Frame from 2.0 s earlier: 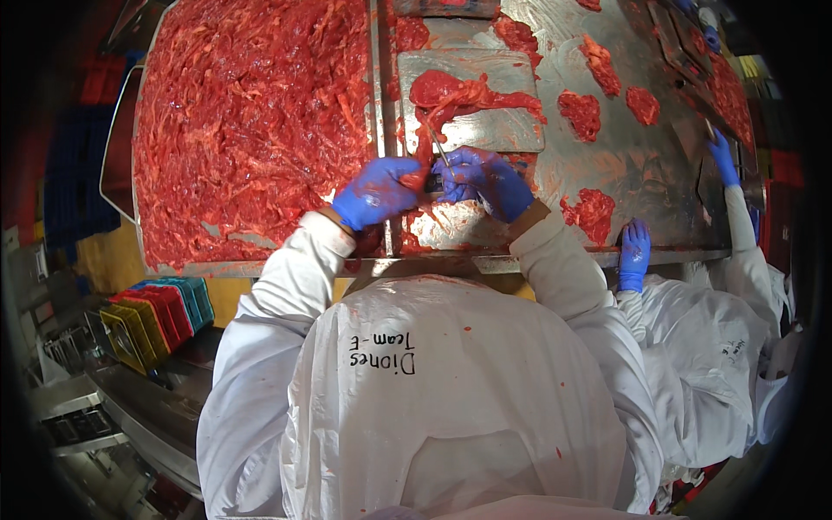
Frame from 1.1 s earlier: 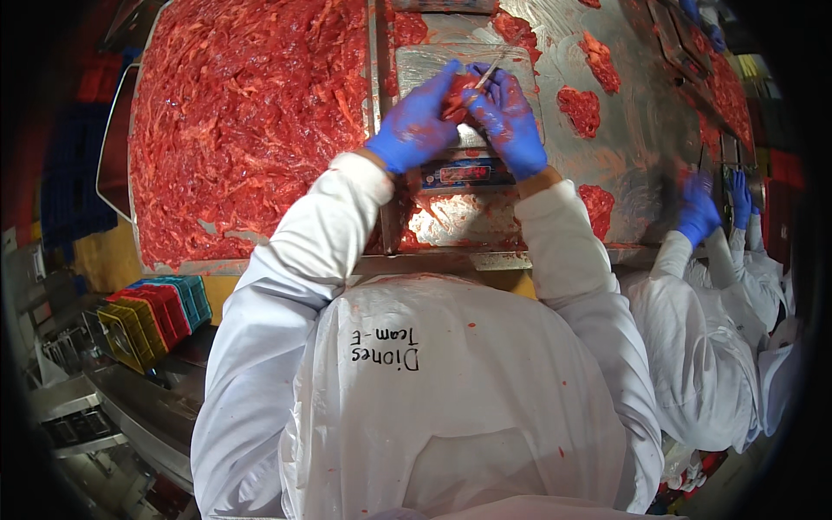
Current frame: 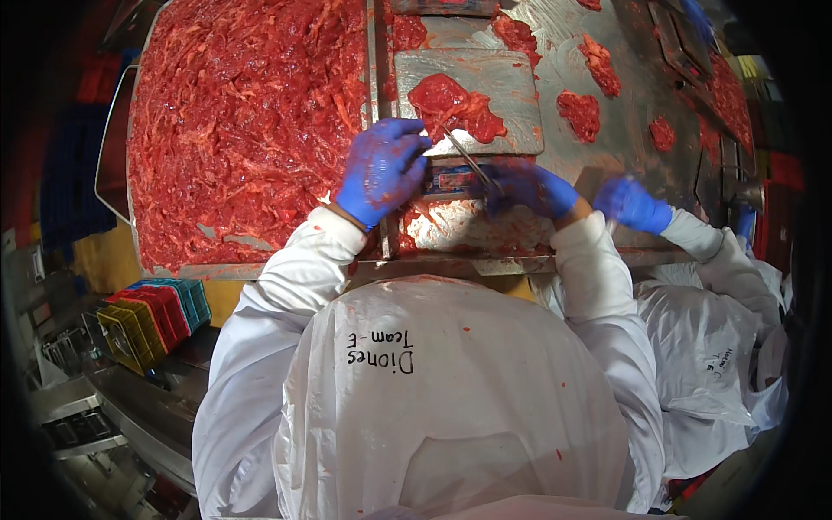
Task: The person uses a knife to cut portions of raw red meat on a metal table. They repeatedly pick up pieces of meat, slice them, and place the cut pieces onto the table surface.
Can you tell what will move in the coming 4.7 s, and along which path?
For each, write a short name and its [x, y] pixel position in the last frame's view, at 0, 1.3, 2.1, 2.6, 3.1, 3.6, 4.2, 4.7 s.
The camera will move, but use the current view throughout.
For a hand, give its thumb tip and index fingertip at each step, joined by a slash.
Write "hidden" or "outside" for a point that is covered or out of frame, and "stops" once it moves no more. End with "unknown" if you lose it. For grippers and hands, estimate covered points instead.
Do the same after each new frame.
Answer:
metal scissors: [471, 161] [425, 117] [592, 150] [552, 193] [522, 214] [521, 212] [447, 155] [444, 160]
rounded red meat portion: [452, 107] [437, 88] [558, 148] [579, 180] stops
ragged red meat portion: hidden hidden hidden [345, 226] [359, 137] [460, 99] [454, 101] [452, 102]
red meat strip: hidden hidden hidden hidden hidden hidden [422, 136] [410, 157]
left hand: [426, 156]/[425, 143] [373, 171]/[371, 150] [529, 191]/[535, 135] [348, 227]/[348, 204] [369, 143]/[360, 128] [413, 102]/[426, 66] [408, 154]/[402, 147] [394, 180]/[394, 177]
right hand: [504, 163]/[474, 175] [440, 152]/[447, 145] [569, 157]/[567, 146] [533, 201]/[565, 178] [501, 235]/[525, 209] [504, 231]/[525, 206] [459, 174]/[443, 175] [455, 179]/[439, 181]

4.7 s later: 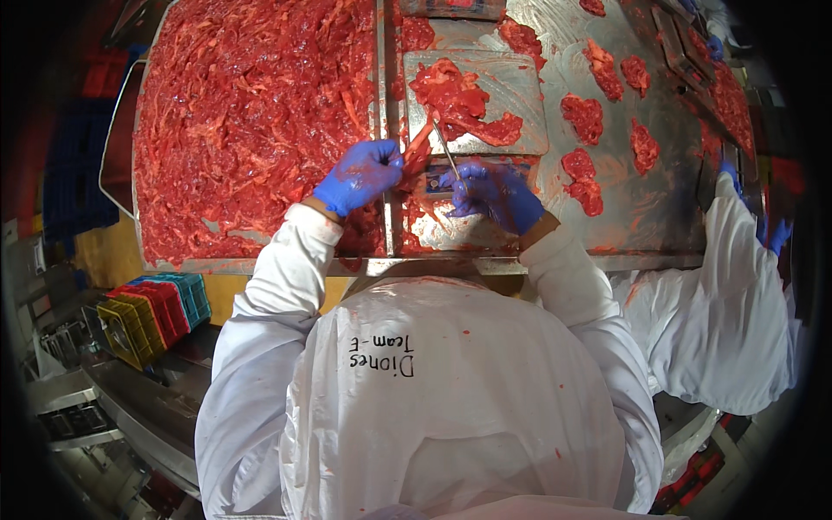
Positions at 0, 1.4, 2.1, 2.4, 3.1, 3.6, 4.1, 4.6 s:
metal scissors: [450, 157] hidden [533, 77] [521, 123] [526, 214] [514, 222] [514, 191] [513, 151]
ragged red meat portion: [458, 101] [457, 105] [480, 110] [518, 130] [586, 190] [586, 190] hidden hidden
fat-streaked red meat portion: hidden hidden hidden hidden [373, 246] [422, 119] [457, 116] [474, 103]
left hand: [400, 177]/[400, 175] [301, 178]/[291, 152] [447, 148]/[433, 72] [503, 166]/[516, 116] [364, 264]/[359, 251] [439, 155]/[457, 144] [390, 189]/[396, 158] [441, 131]/[441, 97]
right hand: [460, 176]/[445, 178] [497, 227]/[495, 223] [502, 92]/[521, 71] [494, 142]/[523, 108] [505, 233]/[520, 209] [497, 239]/[518, 216] [473, 241]/[483, 217] [503, 182]/[499, 169]

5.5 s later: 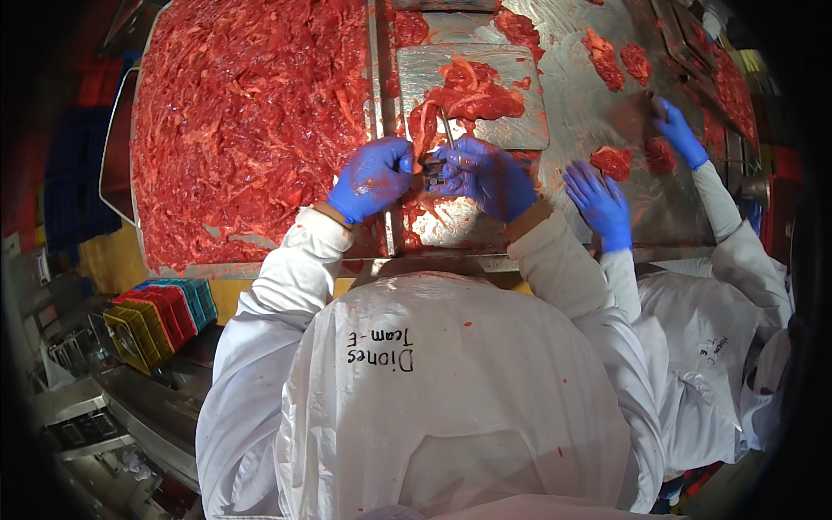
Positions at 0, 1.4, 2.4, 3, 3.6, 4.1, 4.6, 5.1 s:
metal scissors: [450, 135] [481, 143] [451, 174] [507, 107] [486, 178] [474, 155] [489, 176] [478, 148]
fat-streaked red meat portion: [471, 95] [477, 98] [476, 101] [488, 98] [479, 113] [480, 109] stops
red meat strip: [420, 129] [416, 133] [390, 179] hidden hidden hidden hidden hidden
left hand: [406, 171]/[402, 168] [393, 159]/[388, 156] [370, 173]/[370, 168] [473, 114]/[485, 71] [433, 141]/[426, 134] [430, 149]/[426, 142] [447, 134]/[446, 122] [434, 141]/[434, 129]
right hand: [460, 151]/[439, 152] [485, 177]/[474, 174] [467, 209]/[453, 207] [493, 143]/[490, 134] [501, 209]/[481, 195] [481, 187]/[467, 183] [494, 205]/[477, 196] [494, 169]/[472, 172]

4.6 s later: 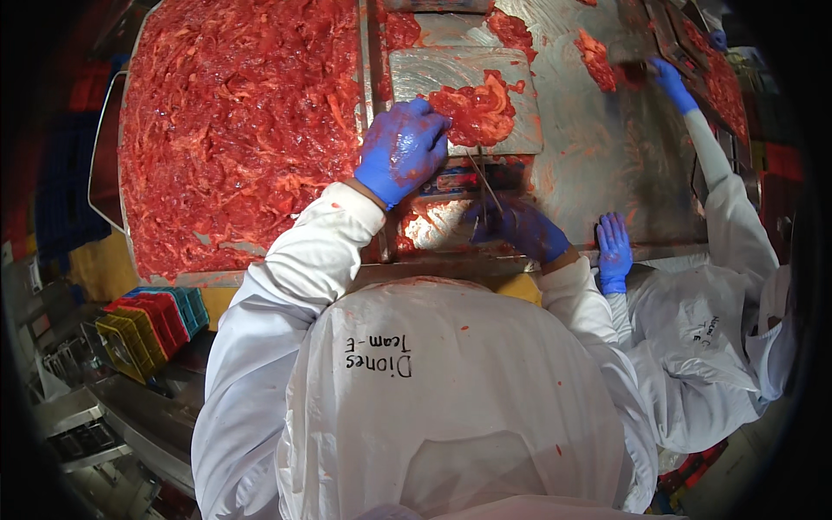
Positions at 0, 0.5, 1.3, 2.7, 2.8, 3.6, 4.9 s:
metal scissors: [484, 181] [472, 153] [406, 206] [524, 204] [522, 204] [460, 155] [467, 164]
fat-streaked red meat portion: [474, 110] [474, 107] [598, 108] [598, 108] [598, 108] [598, 108] hidden
stringy red meat portion: hidden hidden hidden [316, 184] [324, 181] [483, 114] [462, 104]
left hand: [441, 139]/[440, 126] [428, 145]/[428, 133] [356, 158]/[350, 134] [309, 188]/[310, 172] [312, 183]/[313, 168] [420, 140]/[417, 131] [299, 165]/[294, 157]
right hand: [489, 210]/[471, 201] [489, 174]/[466, 176] [431, 241]/[422, 236] [509, 219]/[529, 193] [508, 220]/[528, 194] [464, 197]/[468, 183] [488, 174]/[472, 176]

